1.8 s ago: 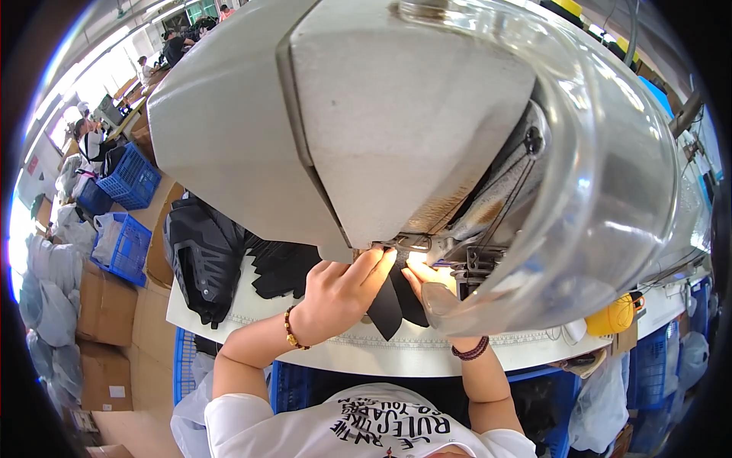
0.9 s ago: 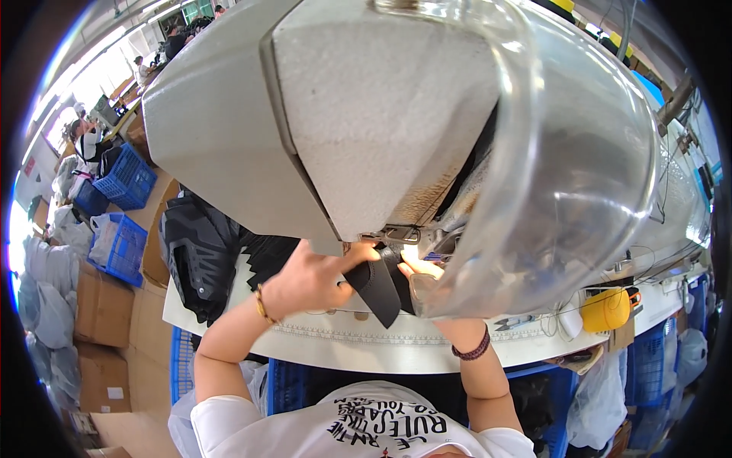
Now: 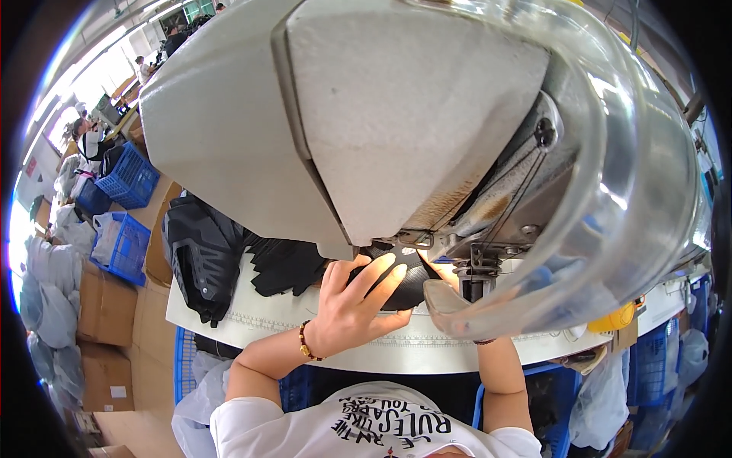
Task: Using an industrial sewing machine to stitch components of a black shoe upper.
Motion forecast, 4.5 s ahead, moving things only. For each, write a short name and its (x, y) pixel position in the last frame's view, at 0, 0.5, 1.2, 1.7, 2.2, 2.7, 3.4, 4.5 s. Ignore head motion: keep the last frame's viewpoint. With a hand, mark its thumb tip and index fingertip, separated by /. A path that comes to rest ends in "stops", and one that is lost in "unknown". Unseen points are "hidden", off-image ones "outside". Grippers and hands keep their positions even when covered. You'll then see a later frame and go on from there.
black shoe upper: (396, 281) (406, 268) (365, 261) (367, 276) (362, 266) (411, 272) (425, 276) (399, 280)
left hand: (397, 307)/(398, 274) (388, 288)/(394, 260) (383, 300)/(399, 269) (420, 301)/(417, 285) (396, 302)/(403, 282) (387, 290)/(396, 272) (393, 297)/(404, 276) (381, 290)/(394, 261)
right hand: (431, 269)/(434, 258) (442, 262)/(441, 247) (432, 278)/(435, 258) (441, 260)/(439, 243) (446, 257)/(440, 247) (444, 279)/(444, 270) (421, 298)/(422, 295) (418, 300)/(420, 284)

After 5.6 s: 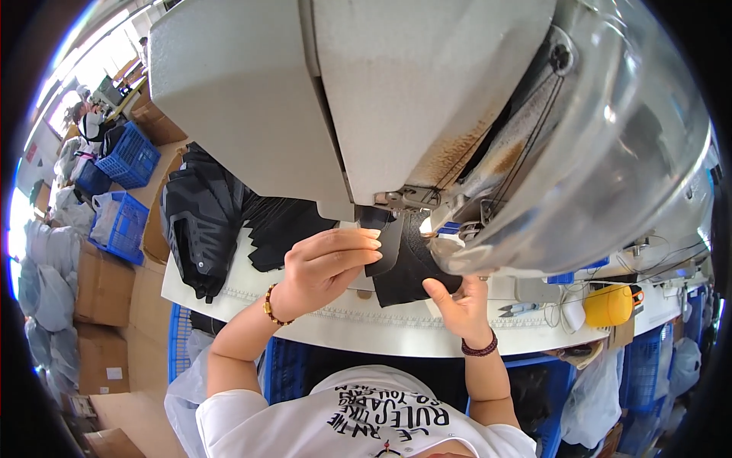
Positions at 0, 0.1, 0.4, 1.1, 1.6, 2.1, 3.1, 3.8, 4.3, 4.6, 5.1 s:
black shoe upper: (407, 261) (408, 262) (406, 266) (403, 268) (406, 268) (412, 272) (402, 231) (455, 255) (490, 273) (510, 282) (366, 292)
left hand: (363, 260)/(371, 254) (361, 260)/(372, 258) (361, 278)/(378, 267) (364, 278)/(372, 271) (365, 259)/(375, 252) (359, 242)/(375, 231) (363, 249)/(383, 230) (376, 246)/(389, 222) (423, 297)/(432, 269) (445, 279)/(494, 283) (356, 316)/(374, 276)
right hand: (426, 282)/(431, 259) (428, 284)/(431, 261) (425, 286)/(425, 270) (424, 285)/(424, 280) (429, 266)/(428, 257) (452, 250)/(445, 241) (429, 260)/(419, 233) (446, 245)/(447, 232) (455, 228)/(458, 223) (546, 322)/(553, 304) (436, 319)/(438, 304)

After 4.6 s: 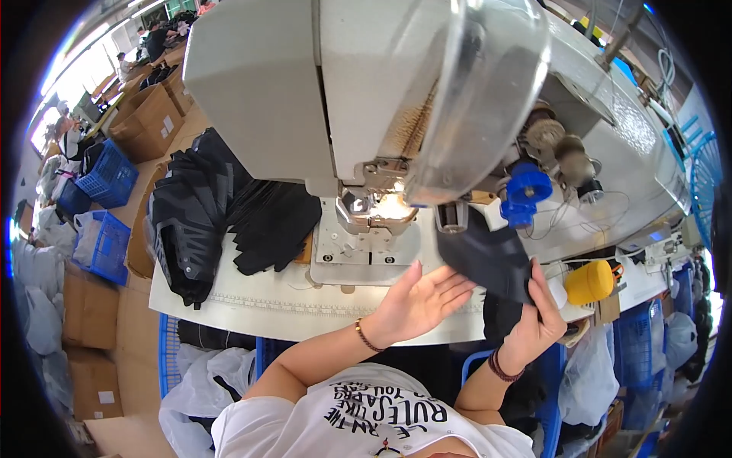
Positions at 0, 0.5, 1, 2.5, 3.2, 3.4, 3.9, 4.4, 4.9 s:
black shoe upper: (486, 261) (349, 283) (216, 285) (194, 224) stops
black shoe upper: hidden hidden hidden (504, 389) (509, 397) (565, 403) (459, 267) (467, 279) (455, 285)
black shoe upper: hidden hidden hidden hidden hidden hidden hidden (513, 370) (505, 392)
left hand: (424, 261)/(471, 264) (343, 300)/(357, 262) (180, 360)/(212, 323) (269, 233)/(251, 207) (258, 241)/(244, 217) (258, 238)/(251, 222) (372, 310)/(391, 278) (384, 264)/(406, 275) (383, 273)/(411, 278)
right hand: (527, 297)/(530, 277) (420, 307)/(421, 292) (291, 317)/(275, 287) (525, 394)/(534, 380) (550, 386)/(550, 384) (584, 411)/(591, 399) (488, 274)/(488, 264) (562, 359)/(568, 352) (535, 380)/(550, 361)

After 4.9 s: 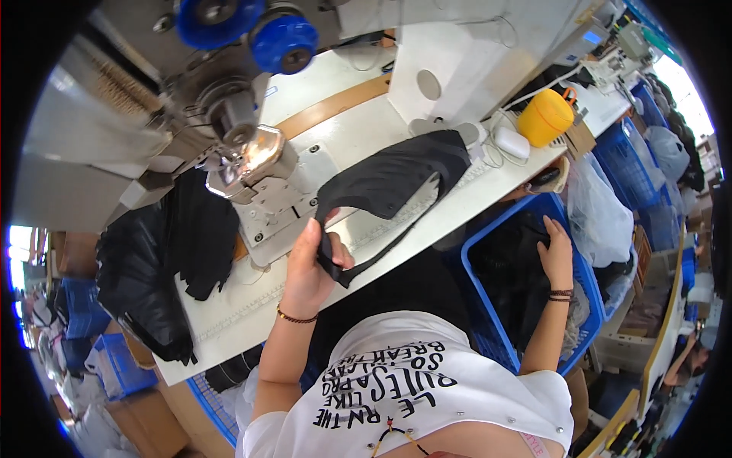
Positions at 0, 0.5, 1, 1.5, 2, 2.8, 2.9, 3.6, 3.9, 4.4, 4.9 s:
black shoe upper: (389, 189) (373, 213) (368, 204) (378, 219) (370, 227) (384, 216) (361, 213) (288, 200) (283, 203) (293, 206) (284, 202)
black shoe upper: (517, 269) (516, 272) (522, 267) (531, 256) (533, 253) (529, 253) (529, 253) hidden hidden hidden hidden
black fabric panel: hidden hidden hidden hidden hidden hidden hidden (212, 246) (212, 253) (208, 254) (193, 273)
left hand: (305, 220)/(339, 208) (298, 253)/(322, 235) (283, 253)/(304, 245) (276, 251)/(319, 251) (269, 245)/(307, 254) (325, 292)/(343, 281) (320, 278)/(339, 271) (251, 246)/(239, 237) (246, 249)/(231, 238) (232, 241)/(212, 231) (261, 220)/(261, 195)
right hand: (542, 243)/(547, 218) (555, 243)/(553, 244) (542, 252)/(539, 248) (543, 262)/(544, 245) (517, 254)/(520, 247) (385, 265)/(355, 256) (378, 268)/(342, 254) (328, 191)/(290, 187) (326, 200)/(288, 194) (332, 201)/(307, 191) (319, 206)/(280, 198)

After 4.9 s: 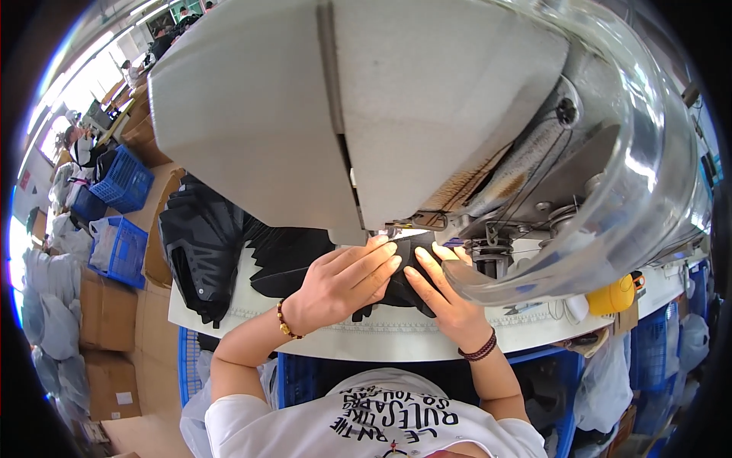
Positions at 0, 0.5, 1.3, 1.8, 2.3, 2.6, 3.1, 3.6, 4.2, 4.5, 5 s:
black shoe upper: (408, 275) (403, 283) (396, 280) (398, 281) (396, 272) (398, 273) (397, 274) (416, 278) (406, 272) (410, 269) (416, 261)
black fabric panel: (293, 279) (294, 275) (284, 263) (293, 258) (359, 263) (282, 267) (285, 270) (395, 239) (377, 278) (373, 258) (377, 254)
left hand: (379, 275)/(396, 260) (379, 277)/(396, 259) (374, 268)/(394, 245) (369, 266)/(392, 244) (370, 254)/(385, 238) (368, 264)/(385, 252) (365, 268)/(383, 251) (398, 266)/(403, 245) (385, 328)/(388, 263) (362, 293)/(386, 264) (380, 301)/(399, 278)
right hand: (430, 292)/(408, 270) (427, 296)/(405, 274) (436, 288)/(411, 257) (426, 282)/(410, 257) (427, 281)/(403, 259) (431, 281)/(407, 260) (426, 275)/(408, 257) (440, 250)/(435, 234) (449, 282)/(454, 257) (412, 298)/(418, 264) (412, 305)/(423, 289)

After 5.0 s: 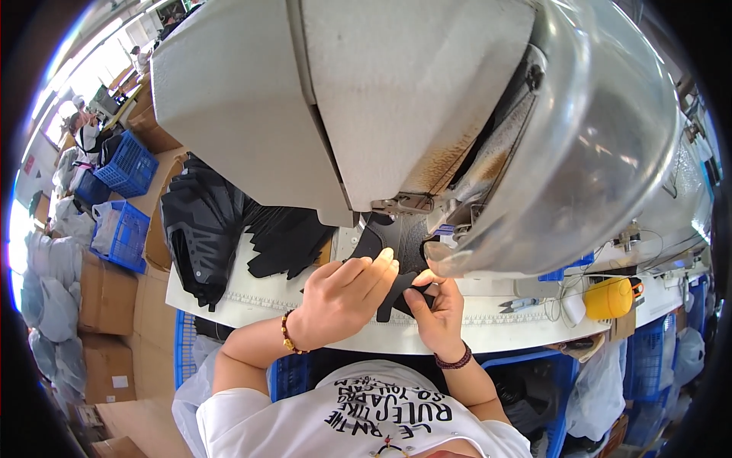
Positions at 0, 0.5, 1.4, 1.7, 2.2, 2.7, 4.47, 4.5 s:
black shoe upper: (409, 252) (410, 255) (408, 249) (413, 249) (411, 251) (403, 250) (388, 269) (390, 270)
left hand: (372, 290)/(391, 267) (374, 280)/(397, 253) (380, 296)/(398, 270) (381, 285)/(398, 260) (379, 270)/(399, 244) (377, 261)/(396, 232) (355, 239)/(375, 226) (355, 239)/(375, 225)
right hand: (404, 296)/(415, 280) (412, 279)/(416, 269) (417, 286)/(420, 280) (419, 274)/(422, 270) (418, 264)/(427, 257) (408, 258)/(414, 254) (436, 259)/(432, 240) (437, 259)/(430, 240)

